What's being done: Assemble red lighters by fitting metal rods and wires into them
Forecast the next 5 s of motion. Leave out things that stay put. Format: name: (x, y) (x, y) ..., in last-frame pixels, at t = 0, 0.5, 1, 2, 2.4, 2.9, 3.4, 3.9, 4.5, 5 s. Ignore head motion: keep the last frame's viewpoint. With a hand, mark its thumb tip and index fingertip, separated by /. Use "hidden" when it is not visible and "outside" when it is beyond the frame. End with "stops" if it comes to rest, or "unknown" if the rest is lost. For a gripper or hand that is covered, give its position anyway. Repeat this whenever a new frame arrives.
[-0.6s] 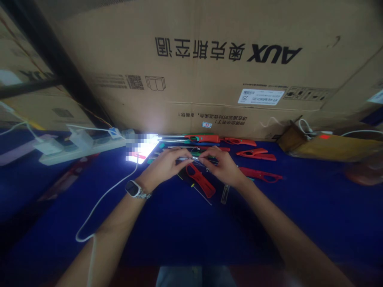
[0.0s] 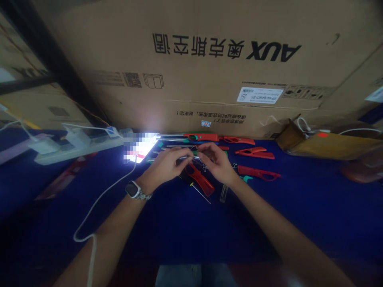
clear lighter fuel tank: (210, 162) (209, 162) (201, 170) (211, 161) (210, 159) (208, 161) (209, 162) (211, 158) hidden hidden
left hand: (189, 158)/(192, 159) (182, 152)/(184, 152) (181, 150)/(182, 152) (179, 148)/(180, 151) (181, 150)/(182, 153) stops
right hand: (198, 154)/(199, 152) (201, 162)/(197, 158) (202, 159)/(197, 155) (202, 157)/(197, 154) (204, 159)/(202, 156) (196, 166)/(199, 157) (196, 163)/(196, 157) (200, 155)/(201, 156) (203, 157)/(206, 155) (199, 164)/(203, 163)

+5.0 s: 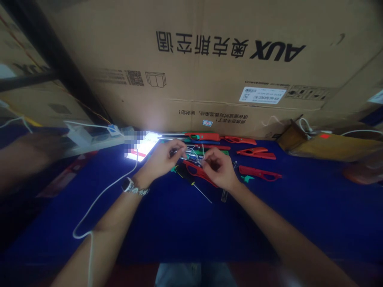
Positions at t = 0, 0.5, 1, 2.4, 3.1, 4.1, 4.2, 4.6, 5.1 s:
clear lighter fuel tank: hidden (205, 162) (214, 157) hidden hidden hidden hidden hidden (212, 162)
left hand: (185, 150)/(186, 151) (186, 147)/(186, 151) (184, 146)/(185, 149) (194, 161)/(194, 164) (193, 157)/(193, 163) (191, 158)/(193, 157) (191, 158)/(194, 157) (192, 157)/(197, 150) (190, 158)/(192, 155)
right hand: (201, 163)/(205, 162) (199, 164)/(198, 156) (203, 156)/(200, 153) (205, 148)/(206, 154) (208, 152)/(203, 153) (203, 162)/(200, 163) (203, 163)/(200, 163) (201, 159)/(200, 160) (203, 157)/(198, 158)

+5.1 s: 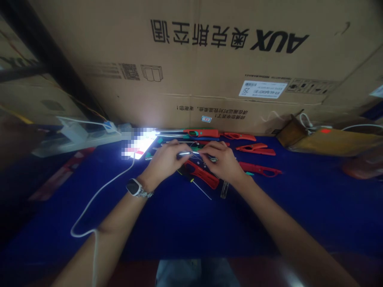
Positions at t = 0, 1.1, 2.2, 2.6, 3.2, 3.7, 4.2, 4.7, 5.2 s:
clear lighter fuel tank: (211, 159) hidden (209, 159) (208, 161) hidden hidden hidden (211, 157) (214, 150)
left hand: (189, 154)/(191, 152) (193, 162)/(194, 159) (188, 148)/(186, 154) (191, 152)/(189, 155) (191, 155)/(190, 158) (192, 154)/(191, 158) (191, 153)/(190, 156) (186, 144)/(183, 149) (187, 150)/(187, 155)
right hand: (202, 153)/(197, 155) (197, 158)/(199, 158) (198, 155)/(197, 156) (198, 155)/(193, 155) (196, 157)/(194, 157) (199, 155)/(196, 158) (203, 156)/(197, 151) (201, 156)/(201, 154) (205, 149)/(203, 149)

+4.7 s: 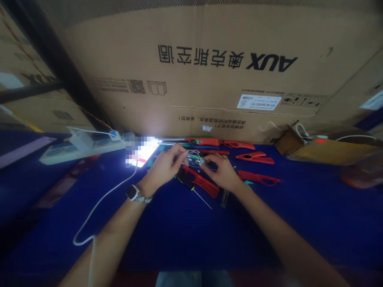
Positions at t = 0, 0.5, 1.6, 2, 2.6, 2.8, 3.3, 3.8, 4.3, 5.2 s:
metal rod with white wires: (186, 155) (189, 159) (187, 163) (189, 167) (187, 166) stops
clear lighter fuel tank: (211, 166) (214, 159) (212, 168) (212, 177) (210, 179) (211, 179) (210, 182) (212, 177) (209, 185) (211, 185)
left hand: (187, 153)/(184, 158) (189, 159)/(188, 164) (189, 163)/(187, 170) (194, 166)/(192, 171) (193, 166)/(191, 171) (193, 166)/(192, 170) (192, 167)/(192, 170) (192, 168)/(191, 171) (192, 168)/(191, 171) (194, 166)/(195, 169)
right hand: (202, 165)/(201, 163) (205, 158)/(204, 158) (203, 171)/(205, 173) (201, 181)/(204, 180) (203, 182)/(204, 182) (204, 181)/(204, 181) (204, 182)/(204, 185) (205, 178)/(203, 173) (202, 193)/(197, 183) (205, 192)/(196, 184)

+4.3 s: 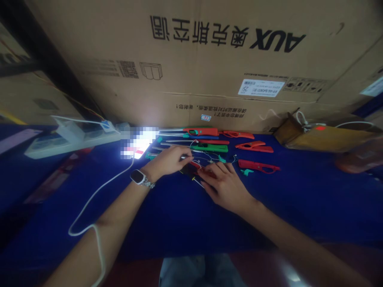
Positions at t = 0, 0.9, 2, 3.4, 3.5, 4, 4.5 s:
red lighter shell half: (203, 174) (205, 174) (204, 182) (201, 153) (203, 152) (203, 154) (204, 148)
metal rod with white wires: (185, 156) (185, 156) (175, 159) (184, 152) (185, 151) (183, 150) (183, 148)
green plastic trigger: hidden hidden (164, 163) (185, 155) (187, 155) (190, 156) (182, 161)
left hand: (191, 158)/(191, 162) (194, 156)/(195, 160) (161, 163)/(160, 164) (188, 155)/(186, 152) (190, 155)/(189, 151) (191, 151)/(188, 149) (188, 155)/(190, 155)
right hand: (203, 183)/(197, 173) (206, 181)/(197, 175) (201, 158)/(198, 162) (196, 157)/(201, 160) (197, 156)/(201, 160) (196, 157)/(200, 161) (199, 154)/(202, 157)

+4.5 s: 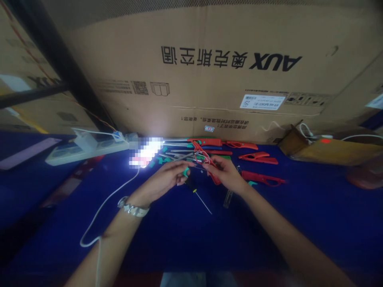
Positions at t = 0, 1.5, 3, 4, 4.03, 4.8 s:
green plastic trigger: (186, 171) (197, 158) (199, 156) (202, 159) stops
left hand: (191, 166)/(194, 166) (198, 151)/(196, 151) (200, 151)/(195, 151) (204, 157)/(202, 155) stops

